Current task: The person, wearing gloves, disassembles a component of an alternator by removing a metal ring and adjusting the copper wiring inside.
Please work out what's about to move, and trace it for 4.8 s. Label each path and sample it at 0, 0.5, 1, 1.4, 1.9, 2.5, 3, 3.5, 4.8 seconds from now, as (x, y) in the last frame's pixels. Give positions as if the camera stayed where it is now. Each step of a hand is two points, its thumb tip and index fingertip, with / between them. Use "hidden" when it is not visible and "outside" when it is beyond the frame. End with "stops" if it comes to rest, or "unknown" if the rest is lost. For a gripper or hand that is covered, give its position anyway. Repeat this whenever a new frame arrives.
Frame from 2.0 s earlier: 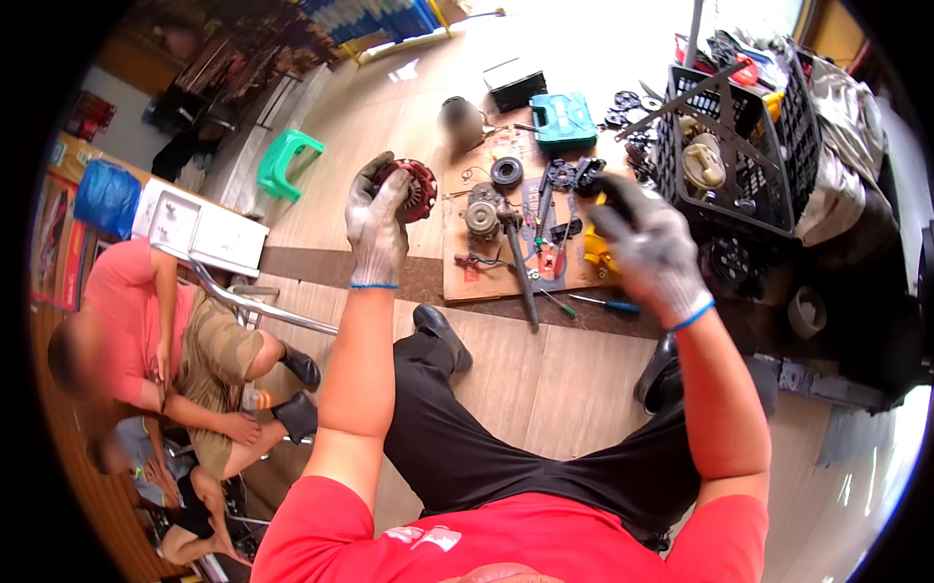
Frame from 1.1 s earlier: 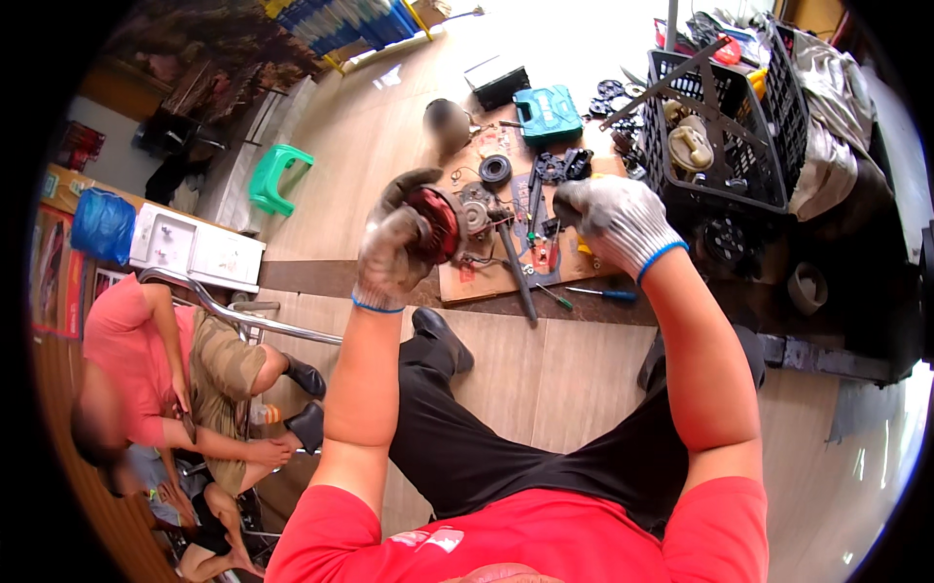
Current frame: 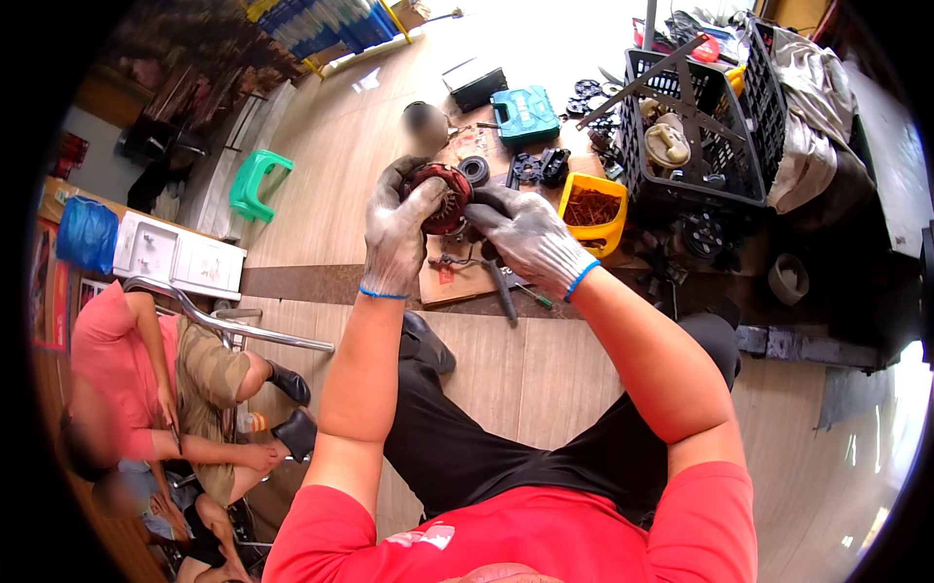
red alternator rotor with copper winding: (441, 198) (440, 205) (439, 205) (365, 187) (444, 197) (491, 220) (453, 257) (466, 230) (382, 201)
left hand: (432, 180)/(426, 156) (448, 194)/(435, 163) (444, 193)/(433, 166) (346, 168)/(342, 159) (415, 169)/(421, 153) (501, 214)/(499, 172) (458, 219)/(455, 206) (450, 198)/(464, 194) (340, 184)/(382, 183)
right hand: (466, 214)/(465, 204) (465, 205)/(476, 173) (482, 222)/(481, 227) (540, 230)/(546, 228) (790, 379)/(795, 372) (622, 266)/(629, 206) (470, 262)/(465, 246) (486, 231)/(489, 208) (483, 287)/(497, 290)

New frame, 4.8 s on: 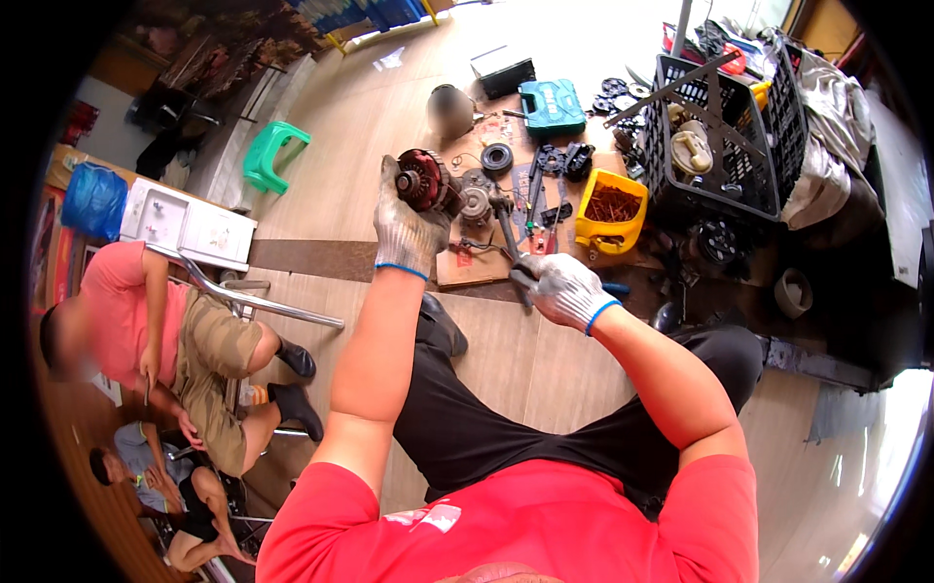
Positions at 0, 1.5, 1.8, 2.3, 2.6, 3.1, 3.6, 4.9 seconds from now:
red alternator rotor with copper winding: (420, 181) (386, 176) (365, 173) (418, 166) (415, 187) (454, 181) (434, 194) (480, 195)
left hand: (379, 160)/(422, 162) (348, 161)/(377, 160) (329, 166)/(340, 165) (387, 148)/(404, 143) (388, 160)/(409, 163) (447, 152)/(457, 157) (409, 170)/(423, 162) (463, 166)/(480, 182)
right hand: (514, 274)/(525, 277) (535, 251)/(534, 243) (644, 311)/(640, 300) (738, 469)/(731, 466) (769, 338)/(763, 257) (495, 213)/(484, 216) (534, 205)/(528, 212) (783, 367)/(794, 328)

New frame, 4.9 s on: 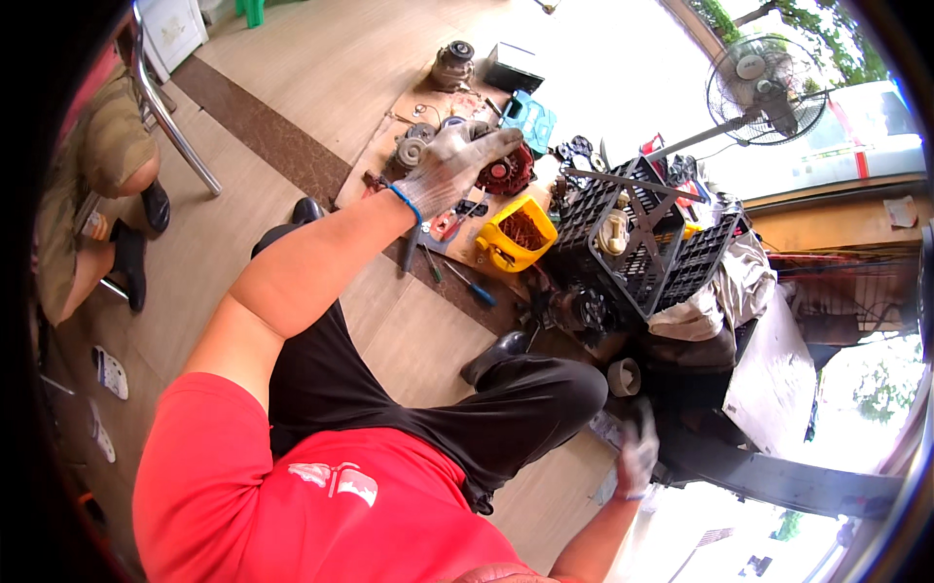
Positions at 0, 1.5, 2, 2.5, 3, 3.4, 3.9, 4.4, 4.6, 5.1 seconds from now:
red alternator rotor with copper winding: (504, 165) (416, 92) (397, 80) (414, 86) (489, 174) (481, 168) (455, 117) (395, 82) (459, 142) (501, 224)
thin copper wire strand: hidden hidden hidden hidden hidden hidden hidden (549, 309) (555, 346) hidden
left hand: (517, 136)/(506, 154) (402, 53)/(426, 77) (391, 39)/(387, 49) (407, 55)/(407, 61) (509, 164)/(497, 149) (506, 167)/(495, 149) (479, 106)/(456, 108) (395, 53)/(412, 64) (462, 114)/(466, 115) (517, 215)/(510, 203)
right hand: (628, 421)/(643, 398) (427, 270)/(408, 273) (434, 278)/(421, 275) (473, 260)/(496, 224) (498, 184)/(475, 180) (488, 199)/(472, 198) (466, 228)/(457, 212) (572, 378)/(570, 365) (587, 465)/(585, 456) (556, 491)/(556, 494)

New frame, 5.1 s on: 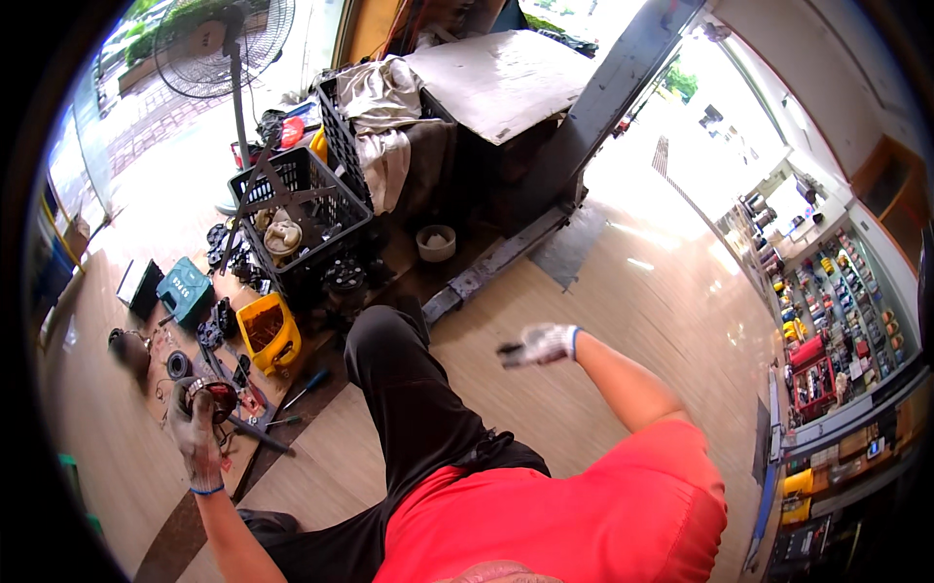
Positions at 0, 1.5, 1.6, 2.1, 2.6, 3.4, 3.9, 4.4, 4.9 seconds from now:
red alternator rotor with copper winding: (212, 399) (187, 382) (176, 389) (197, 390) (247, 397) (228, 391) (239, 405) (198, 398) (193, 404)
thin copper wire strand: hidden (256, 419) (255, 420) hidden hidden hidden hidden (256, 422) (407, 385)
left hand: (200, 390)/(200, 383) (157, 374)/(175, 364) (148, 381)/(164, 372) (165, 381)/(177, 375) (214, 385)/(226, 379) (209, 382)/(212, 378) (230, 388)/(232, 392) (162, 383)/(180, 380) (161, 392)/(174, 387)
right hand: (506, 364)/(517, 358) (282, 432)/(283, 436) (301, 446)/(290, 447) (519, 383)/(495, 386) (478, 352)/(477, 311) (250, 399)/(246, 400) (289, 391)/(274, 390) (284, 433)/(288, 439) (495, 380)/(498, 377)

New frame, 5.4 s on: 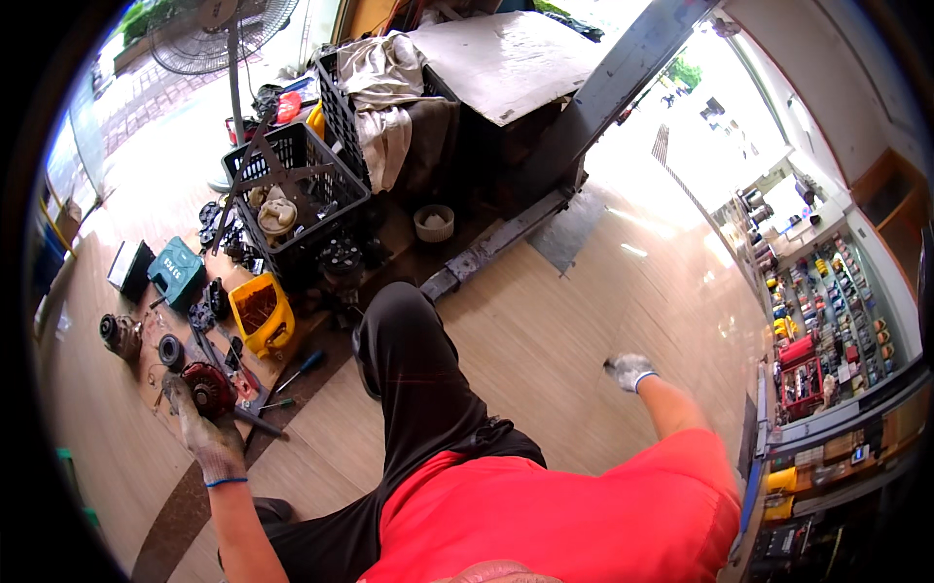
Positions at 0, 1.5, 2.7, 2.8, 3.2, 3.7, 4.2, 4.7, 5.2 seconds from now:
red alternator rotor with copper winding: (206, 391) (240, 400) (208, 390) (212, 391) (211, 390) (205, 393) (215, 388) (208, 394) (185, 396)
thin copper wire strand: (414, 379) hidden (426, 383) (428, 390) (457, 422) (336, 419) (251, 408) (264, 378) hidden
left hand: (176, 379)/(178, 370) (226, 381)/(229, 385) (176, 382)/(181, 372) (180, 382)/(181, 372) (182, 381)/(184, 371) (172, 386)/(175, 372) (193, 370)/(205, 376) (167, 381)/(185, 375) (151, 394)/(161, 383)
right hand: (604, 373)/(607, 361) (274, 359)/(271, 353) (543, 391)/(532, 388) (536, 403)/(530, 390) (345, 303)/(363, 228) (236, 401)/(232, 399) (271, 414)/(265, 405) (289, 357)/(290, 355) (342, 457)/(326, 420)

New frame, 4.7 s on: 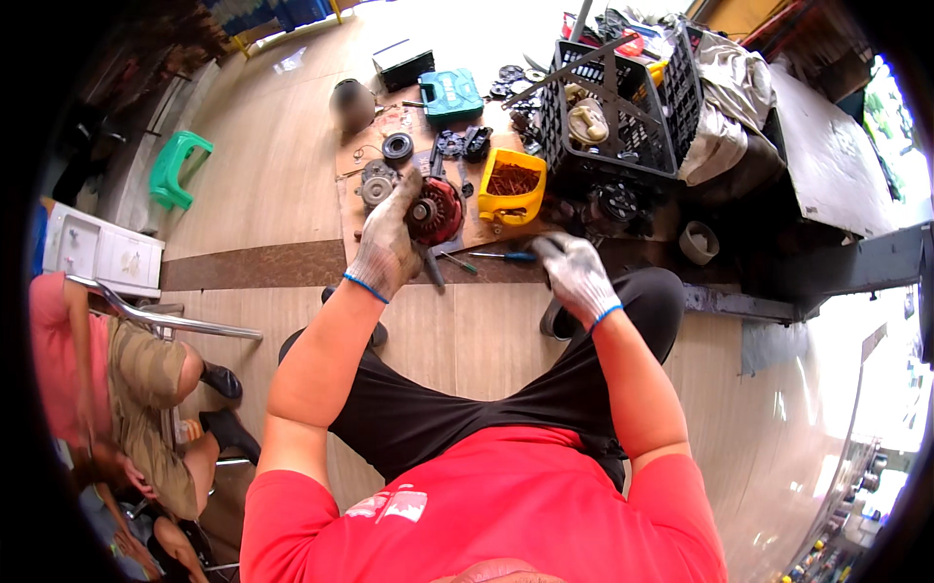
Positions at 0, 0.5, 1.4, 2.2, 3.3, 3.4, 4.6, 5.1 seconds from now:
red alternator rotor with copper winding: (433, 211) (406, 194) (405, 185) (414, 199) (447, 231) (451, 243) (409, 199) (419, 195)
thin copper wire strand: (493, 242) hidden hidden (580, 378) (472, 254) (485, 253) (579, 320) hidden
left hand: (402, 169)/(423, 179) (372, 166)/(389, 166) (373, 161)/(388, 164) (397, 166)/(408, 169) (447, 205)/(447, 214) (445, 207)/(450, 219) (376, 170)/(394, 171) (396, 183)/(392, 168)
right hand: (538, 248)/(535, 245) (506, 363)/(514, 320) (528, 340)/(509, 326) (701, 499)/(704, 502) (480, 251)/(478, 261) (498, 241)/(495, 246) (610, 365)/(597, 349) (671, 472)/(662, 480)

